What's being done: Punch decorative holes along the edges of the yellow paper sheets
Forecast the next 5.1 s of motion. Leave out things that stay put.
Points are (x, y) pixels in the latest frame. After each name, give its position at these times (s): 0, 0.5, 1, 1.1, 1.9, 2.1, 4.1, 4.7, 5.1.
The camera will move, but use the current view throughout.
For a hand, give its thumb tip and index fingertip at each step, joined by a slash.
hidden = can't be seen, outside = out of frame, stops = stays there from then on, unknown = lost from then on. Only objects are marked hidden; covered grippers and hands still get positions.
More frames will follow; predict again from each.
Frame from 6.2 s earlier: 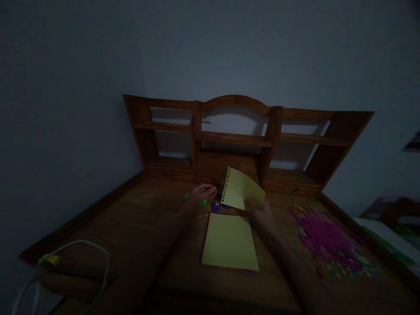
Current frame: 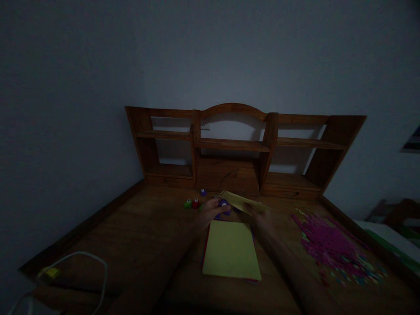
yellow paper sheet with perforated edge: (241, 203) (248, 193) (247, 193) (247, 193) (246, 194) (246, 194) (243, 200) (242, 203) (239, 201)
right hand: (246, 204)/(244, 203) (248, 204)/(249, 198) (246, 205)/(249, 196) (246, 205)/(250, 196) (244, 207)/(246, 197) (243, 208)/(246, 198) (249, 212)/(246, 201) (248, 214)/(245, 202) (246, 208)/(243, 204)

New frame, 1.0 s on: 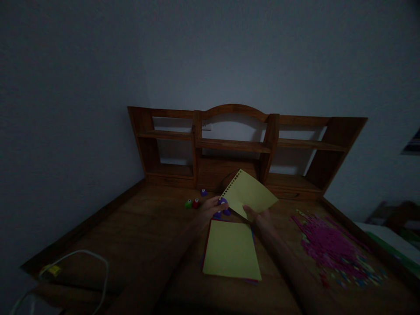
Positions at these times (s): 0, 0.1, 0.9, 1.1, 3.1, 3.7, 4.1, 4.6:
yellow paper sheet with perforated edge: (247, 193) (247, 193) (247, 195) (246, 195) (244, 200) (242, 203) (240, 201) (243, 200)
right hand: (247, 205)/(250, 197) (247, 206)/(250, 196) (244, 208)/(247, 198) (244, 209)/(247, 198) (250, 212)/(246, 201) (249, 215)/(245, 203) (247, 208)/(243, 205) (244, 209)/(244, 209)

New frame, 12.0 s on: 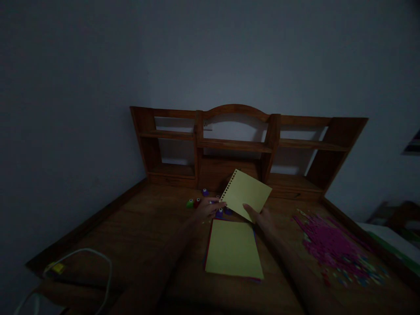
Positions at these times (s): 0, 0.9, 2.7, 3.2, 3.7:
purple craft punch: (216, 202) (218, 208) (219, 198) (224, 202) (225, 202)
left hand: (226, 204)/(223, 208) (228, 206)/(231, 212) (220, 192)/(224, 195) (224, 195)/(229, 202) (224, 194)/(229, 200)
right hand: (246, 205)/(245, 204) (255, 200)/(249, 203) (257, 199)/(253, 198) stops

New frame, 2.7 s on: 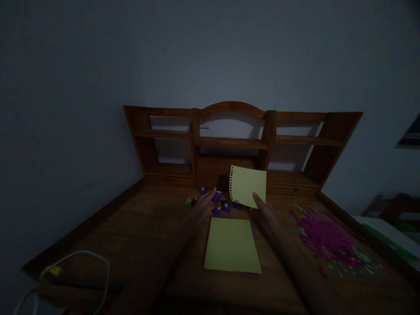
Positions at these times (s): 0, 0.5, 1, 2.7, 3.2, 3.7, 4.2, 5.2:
yellow paper sheet with perforated edge: (248, 186) (248, 186) (249, 186) (207, 180) (207, 181) (220, 183) (224, 187) (235, 198)
purple craft punch: (217, 196) (222, 200) (223, 199) (230, 223) stops
green craft punch: hidden hidden hidden (250, 203) (250, 203) (254, 199) (240, 204) (237, 207)
left hand: (217, 190)/(221, 193) (221, 193)/(226, 199) (221, 192)/(226, 198) (215, 192)/(213, 189) (220, 196)/(218, 196) (227, 199)/(226, 206) (227, 200)/(225, 205) (230, 211)/(230, 206)
right hand: (255, 196)/(250, 195) (255, 195)/(250, 192) (256, 195)/(251, 193) (255, 200)/(256, 193) (250, 205)/(251, 202) (249, 198)/(248, 195) (241, 208)/(238, 199) (238, 209)/(236, 209)

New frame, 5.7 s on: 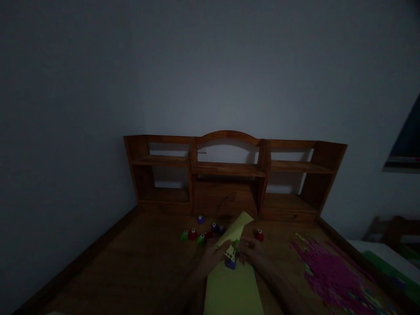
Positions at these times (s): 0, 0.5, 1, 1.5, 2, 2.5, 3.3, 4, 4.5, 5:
yellow paper sheet with perforated edge: (234, 231) (227, 223) (232, 228) (230, 226) (229, 223) (229, 224) (230, 226) (228, 224) (223, 218) (217, 215)
green craft punch: (236, 243) (237, 247) (237, 251) (238, 251) (237, 250) (237, 251) (237, 252) (237, 250) (237, 248) (239, 244)
left hand: (231, 240)/(229, 250) (235, 243)/(235, 242) (233, 242)/(233, 252) (233, 243)/(234, 253) (233, 244)/(234, 252) (233, 242)/(233, 254) (233, 243)/(233, 254) (233, 242)/(234, 251) (225, 233)/(226, 240) (224, 232)/(224, 231)
right hand: (237, 245)/(237, 246) (237, 245)/(236, 249) (237, 244)/(236, 252) (239, 243)/(234, 252) (237, 243)/(237, 253) (237, 244)/(235, 251) (236, 245)/(235, 251) (236, 244)/(237, 250) (232, 253)/(233, 247) (236, 246)/(235, 243)

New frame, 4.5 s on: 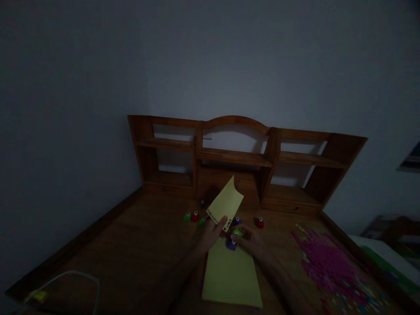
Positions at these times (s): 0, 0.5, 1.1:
left hand: (227, 218)/(227, 224) (226, 217)/(226, 216) (228, 219)/(227, 224)
right hand: (233, 236)/(233, 232) (237, 231)/(235, 228) (244, 221)/(238, 226)

